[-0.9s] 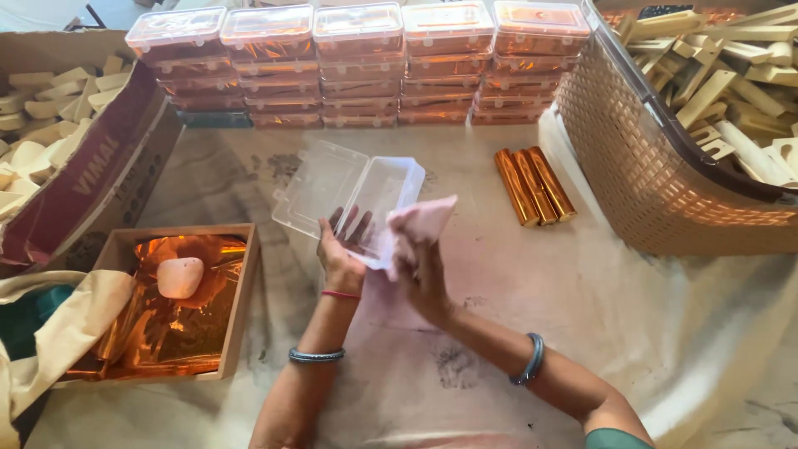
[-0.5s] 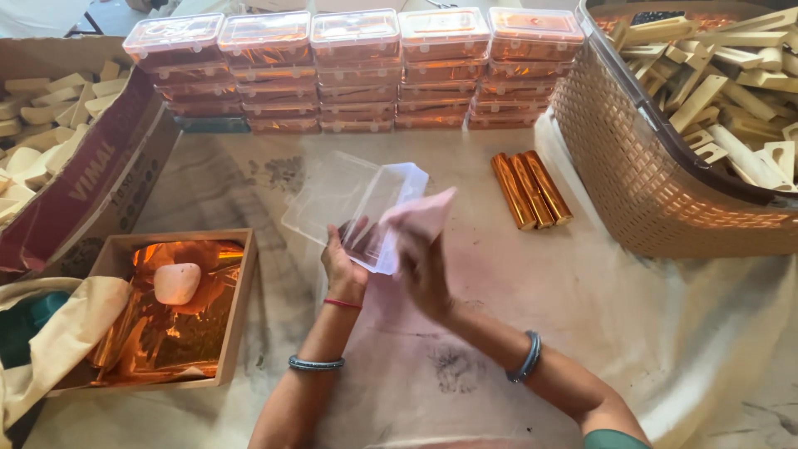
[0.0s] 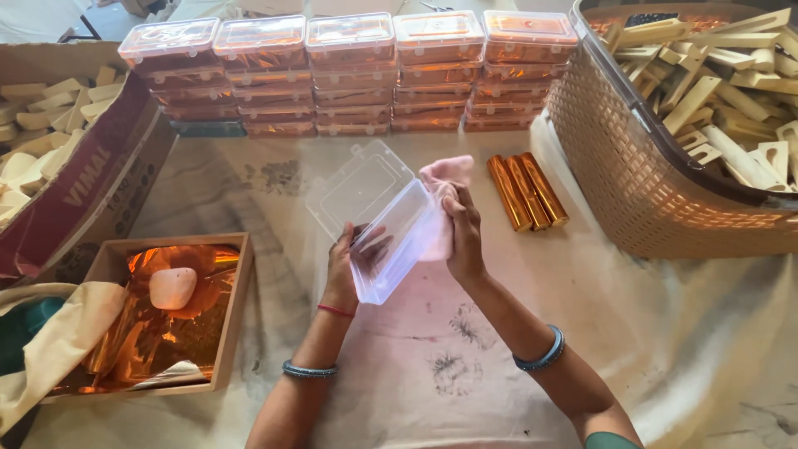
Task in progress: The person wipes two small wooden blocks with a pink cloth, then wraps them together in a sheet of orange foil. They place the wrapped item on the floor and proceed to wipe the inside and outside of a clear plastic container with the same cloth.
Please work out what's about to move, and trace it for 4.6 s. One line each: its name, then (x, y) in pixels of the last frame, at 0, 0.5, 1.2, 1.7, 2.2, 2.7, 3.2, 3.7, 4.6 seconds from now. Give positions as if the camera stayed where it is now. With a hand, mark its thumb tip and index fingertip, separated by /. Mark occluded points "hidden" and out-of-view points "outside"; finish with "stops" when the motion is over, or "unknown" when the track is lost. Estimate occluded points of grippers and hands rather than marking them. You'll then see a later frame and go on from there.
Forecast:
clear plastic container with hinged lid: (380, 224) (390, 226) (351, 216) (376, 202) (394, 222) (392, 228) (411, 222) (408, 243) (410, 248)
pink cloth: (441, 200) (440, 214) (406, 254) (369, 252) (438, 204) (413, 183) (465, 265) (460, 164) (442, 208)
left hand: (343, 223)/(367, 226) (355, 222)/(375, 214) (326, 229)/(331, 223) (378, 232)/(387, 226) (382, 251)/(411, 244) (394, 254)/(414, 254) (381, 243)/(384, 223) (371, 260)/(382, 218) (376, 256)/(364, 211)
right hand: (450, 198)/(443, 184) (438, 199)/(427, 198) (414, 241)/(401, 240) (380, 258)/(367, 238) (433, 200)/(427, 179) (405, 193)/(403, 180) (468, 233)/(474, 235) (464, 179)/(458, 175) (431, 209)/(436, 199)

